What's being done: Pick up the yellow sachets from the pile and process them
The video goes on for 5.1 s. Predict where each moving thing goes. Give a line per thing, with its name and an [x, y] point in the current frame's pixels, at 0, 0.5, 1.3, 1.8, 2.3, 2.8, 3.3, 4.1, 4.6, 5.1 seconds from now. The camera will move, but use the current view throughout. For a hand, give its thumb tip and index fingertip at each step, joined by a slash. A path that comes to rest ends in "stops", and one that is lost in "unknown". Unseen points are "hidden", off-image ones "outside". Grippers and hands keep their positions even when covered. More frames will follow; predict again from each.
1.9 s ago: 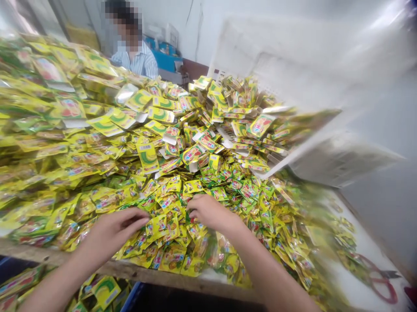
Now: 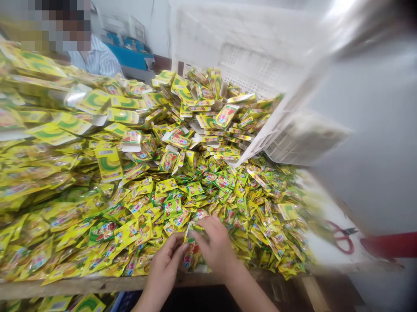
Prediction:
yellow-green small carton: [190, 249] [189, 252] [192, 258] [191, 256] [190, 261] [190, 259] [191, 261] [193, 263] [131, 299] hidden
bunch of yellow-green sachets: [195, 229] [191, 245] hidden hidden hidden hidden hidden hidden hidden hidden
left hand: [189, 245]/[191, 238] [192, 257]/[194, 248] [189, 256]/[192, 256] [187, 250]/[192, 243] [183, 262]/[190, 258] [183, 262]/[191, 255] [184, 263]/[193, 254] [181, 275]/[193, 263] [125, 300]/[132, 281] [123, 247]/[124, 240]
right hand: [195, 234]/[193, 229] [195, 254]/[191, 255] [194, 255]/[195, 250] [193, 249]/[195, 246] [195, 261]/[194, 257] [193, 262]/[192, 259] [197, 254]/[194, 256] [205, 275]/[198, 264] [177, 219]/[183, 214] [173, 212]/[179, 213]

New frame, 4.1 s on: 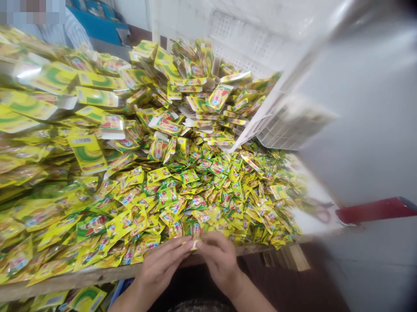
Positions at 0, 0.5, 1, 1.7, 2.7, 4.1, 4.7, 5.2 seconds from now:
yellow-green small carton: [193, 246] [131, 288] hidden hidden hidden hidden hidden hidden
yellow-green small carton: [158, 148] [158, 148] [158, 148] [160, 146] [189, 233] [191, 241] [184, 239] [188, 244]
bunch of yellow-green sachets: hidden hidden [169, 203] [192, 197] [197, 221] hidden hidden hidden
left hand: [181, 258]/[193, 247] [125, 289]/[131, 270] [117, 239]/[118, 232] [174, 165]/[164, 158] [191, 234]/[190, 224] [186, 240]/[191, 235] [180, 233]/[185, 225] [183, 254]/[194, 244]
right hand: [205, 255]/[198, 247] [173, 208]/[179, 202] [169, 200]/[175, 202] [189, 198]/[192, 201] [201, 224]/[195, 218] [194, 236]/[195, 233] [186, 229]/[187, 228] [193, 238]/[189, 239]

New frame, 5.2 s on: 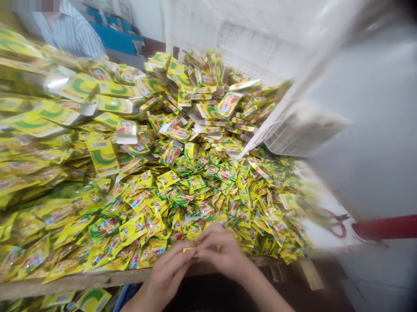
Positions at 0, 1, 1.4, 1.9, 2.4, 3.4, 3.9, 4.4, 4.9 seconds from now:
yellow-green small carton: [103, 156] [103, 156] [103, 156] [103, 156] [103, 151] [201, 236] [191, 246] [194, 247] [194, 246]
bunch of yellow-green sachets: hidden [131, 234] [139, 229] [155, 210] [191, 198] [211, 224] [195, 240] hidden hidden
left hand: [189, 261]/[200, 251] [51, 303]/[54, 292] [127, 230]/[123, 233] [159, 214]/[144, 216] [130, 166]/[130, 161] [199, 238]/[197, 226] [198, 250]/[200, 243] [199, 240]/[198, 227] [201, 247]/[201, 239]
right hand: [199, 245]/[195, 245] [128, 234]/[130, 225] [139, 219]/[151, 218] [165, 206]/[169, 208] [195, 194]/[197, 201] [214, 224]/[210, 219] [194, 248]/[192, 237] [201, 237]/[196, 231] [195, 257]/[197, 252]

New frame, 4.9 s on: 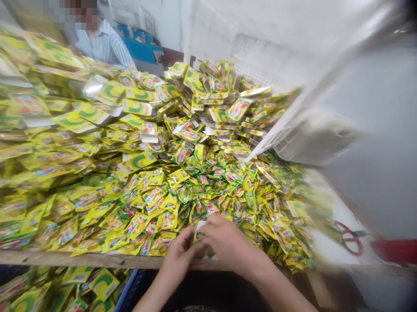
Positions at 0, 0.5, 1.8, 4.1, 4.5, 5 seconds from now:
yellow-green small carton: [149, 133] [149, 133] [149, 133] [149, 133] [158, 154] [196, 216]
bunch of yellow-green sachets: hidden hidden hidden [174, 232] [194, 224] [216, 199]
left hand: [206, 242]/[206, 234] [197, 235]/[202, 230] [198, 239]/[205, 234] [148, 141]/[163, 133] [154, 158]/[166, 151] [195, 222]/[192, 214]
right hand: [201, 250]/[202, 245] [215, 232]/[213, 229] [206, 234]/[207, 237] [176, 241]/[174, 226] [190, 229]/[195, 221] [217, 200]/[219, 194]

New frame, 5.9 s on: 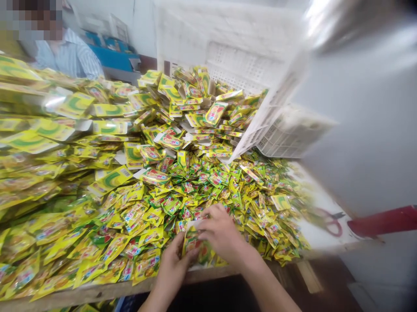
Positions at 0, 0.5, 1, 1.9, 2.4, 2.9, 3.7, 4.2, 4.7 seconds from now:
yellow-green small carton: [192, 240] [190, 246] [190, 252] [191, 255] hidden hidden hidden hidden hidden
yellow-green small carton: [155, 177] [155, 177] [155, 177] [155, 177] [155, 177] [155, 177] [153, 175] [184, 205] [197, 243]
bunch of yellow-green sachets: hidden hidden hidden hidden [184, 229] [199, 239] [183, 254] [220, 224] hidden
left hand: [199, 247]/[195, 233] [196, 254]/[197, 236] [186, 248]/[191, 240] [187, 261]/[195, 253] unknown
right hand: [199, 236]/[197, 233] [190, 253]/[190, 255] [195, 245]/[191, 243] [203, 262]/[193, 253] [181, 236]/[183, 228] [207, 230]/[210, 231] [202, 263]/[194, 254] [214, 228]/[214, 222] [205, 247]/[200, 246]

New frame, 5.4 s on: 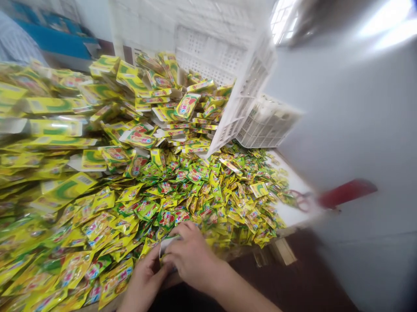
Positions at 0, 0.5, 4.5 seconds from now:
right hand: [162, 260]/[167, 255] [173, 250]/[172, 244] [203, 229]/[205, 221]

